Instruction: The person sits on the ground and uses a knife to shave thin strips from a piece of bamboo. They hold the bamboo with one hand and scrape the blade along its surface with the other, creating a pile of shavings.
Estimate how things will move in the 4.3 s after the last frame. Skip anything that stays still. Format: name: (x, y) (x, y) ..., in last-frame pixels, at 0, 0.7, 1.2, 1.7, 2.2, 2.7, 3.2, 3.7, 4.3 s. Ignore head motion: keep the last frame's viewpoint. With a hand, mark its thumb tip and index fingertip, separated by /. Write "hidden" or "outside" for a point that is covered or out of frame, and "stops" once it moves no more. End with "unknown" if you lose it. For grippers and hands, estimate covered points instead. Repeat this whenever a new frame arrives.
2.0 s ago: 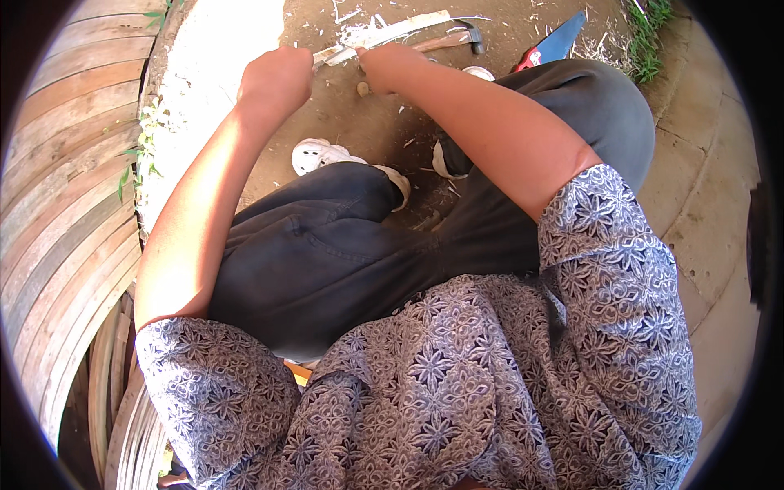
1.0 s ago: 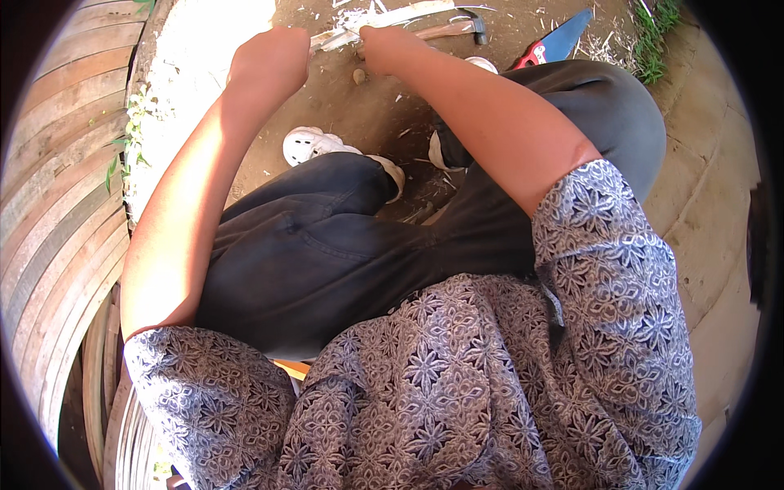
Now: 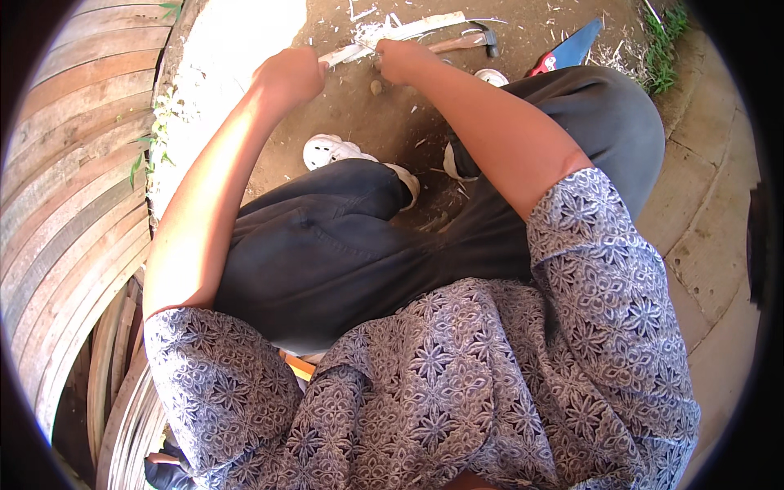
small knife: (369, 47) (363, 47) (358, 50) (359, 52) (384, 39) (357, 50) (370, 39) (354, 49) (360, 48)
short bamboo piece: (341, 55) (341, 56) (341, 54) (345, 55) (358, 51) (346, 54) stops
right hand: (388, 65)/(386, 57) (384, 69)/(380, 59) (368, 63)/(364, 53) (387, 71)/(377, 61) (396, 59)/(393, 51) (384, 74)/(369, 54) (380, 55)/(378, 44) (378, 71)/(370, 59) (382, 65)/(375, 55)

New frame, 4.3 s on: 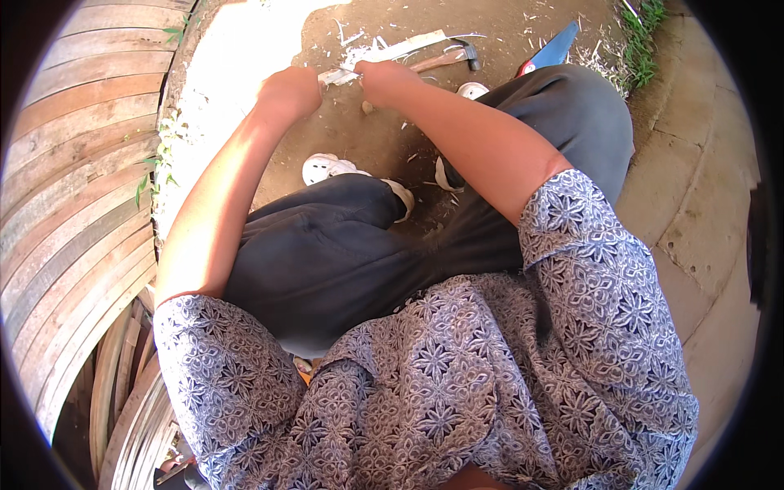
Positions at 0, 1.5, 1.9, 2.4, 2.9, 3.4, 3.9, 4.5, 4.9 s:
small knife: (350, 71) (366, 61) (350, 71) (361, 64) (351, 71) (349, 73) (362, 67) (358, 69) (349, 73)
right hand: (371, 87)/(364, 77) (380, 78)/(377, 68) (378, 88)/(368, 78) (377, 79)/(371, 69) (376, 96)/(371, 81) (372, 90)/(363, 77) (379, 80)/(373, 72) (376, 89)/(371, 74) (364, 85)/(361, 74)

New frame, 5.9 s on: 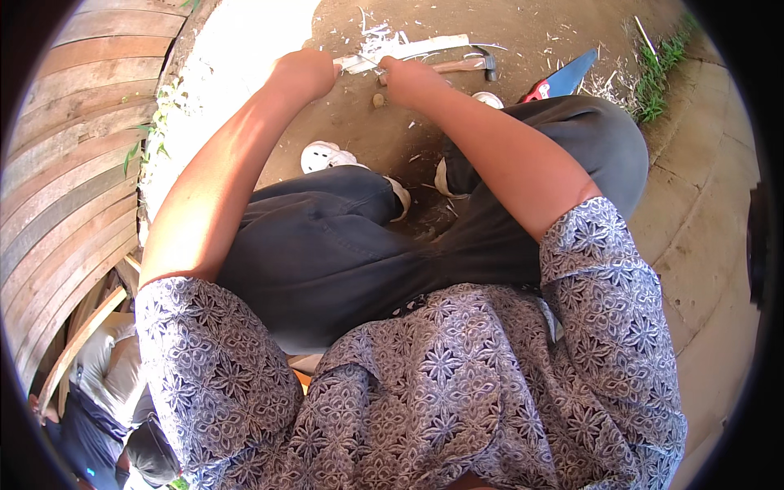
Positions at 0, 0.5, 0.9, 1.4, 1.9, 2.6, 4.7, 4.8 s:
short bamboo piece: (349, 61) (346, 65) (357, 62) (361, 66) (359, 66) (360, 64) (366, 62) (360, 64)

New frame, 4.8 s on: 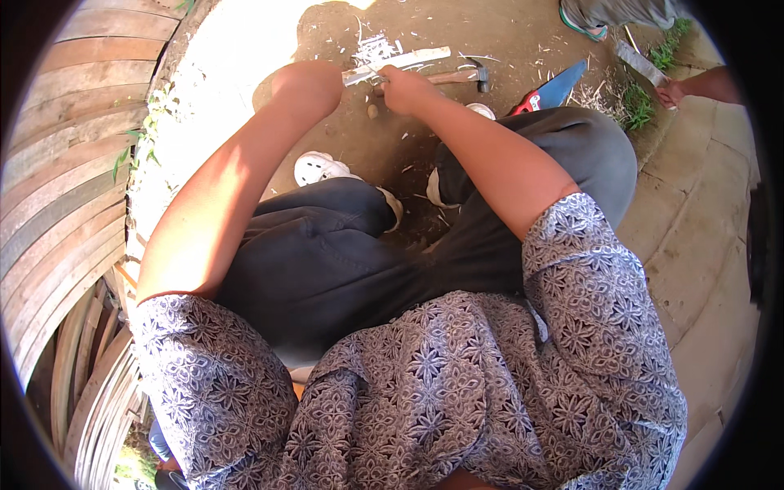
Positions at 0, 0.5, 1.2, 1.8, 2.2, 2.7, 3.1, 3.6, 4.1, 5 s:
left hand: (332, 85)/(317, 93) (338, 84)/(318, 92) (336, 85)/(316, 93) (334, 80)/(316, 88) (332, 80)/(318, 86) (333, 82)/(316, 90) (335, 87)/(316, 95) (324, 91)/(319, 96) (324, 90)/(322, 95) (315, 92)/(316, 88)

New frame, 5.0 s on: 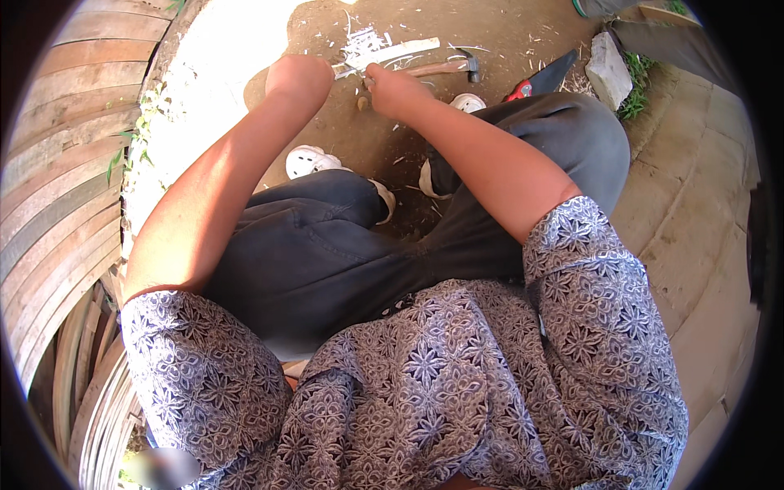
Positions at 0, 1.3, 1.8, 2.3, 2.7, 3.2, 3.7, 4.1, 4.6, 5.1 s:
left hand: (304, 85)/(305, 81) (308, 92)/(310, 82) (311, 87)/(310, 82) (315, 80)/(304, 86) (307, 91)/(308, 91) (311, 83)/(304, 89) (327, 80)/(307, 91) stops
right hand: (375, 95)/(373, 81) (371, 87)/(370, 78) (373, 88)/(370, 80) (367, 87)/(367, 75) (372, 84)/(370, 73) (366, 87)/(368, 78) (375, 75)/(374, 65) (367, 86)/(368, 75) (363, 80)/(366, 72) (364, 80)/(367, 71)

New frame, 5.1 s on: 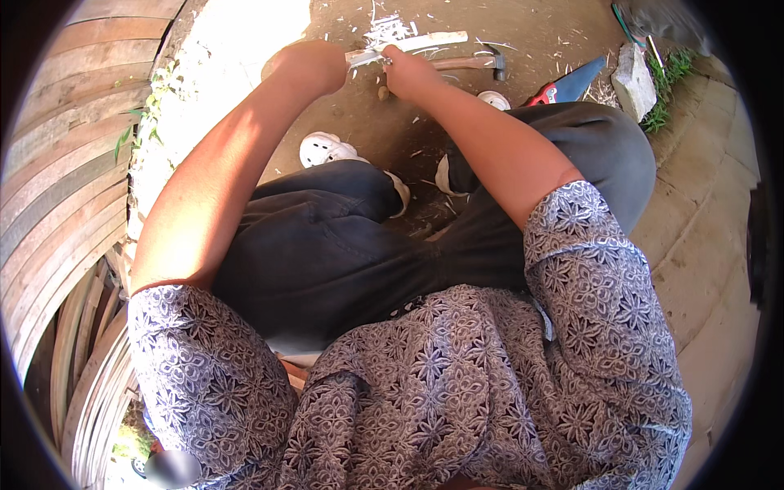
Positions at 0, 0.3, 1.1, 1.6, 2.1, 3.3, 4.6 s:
left hand: (342, 65)/(321, 73) (340, 65)/(321, 74) (335, 66)/(315, 73) (336, 64)/(318, 74) (342, 68)/(321, 72) (330, 68)/(316, 72) (326, 73)/(327, 67)

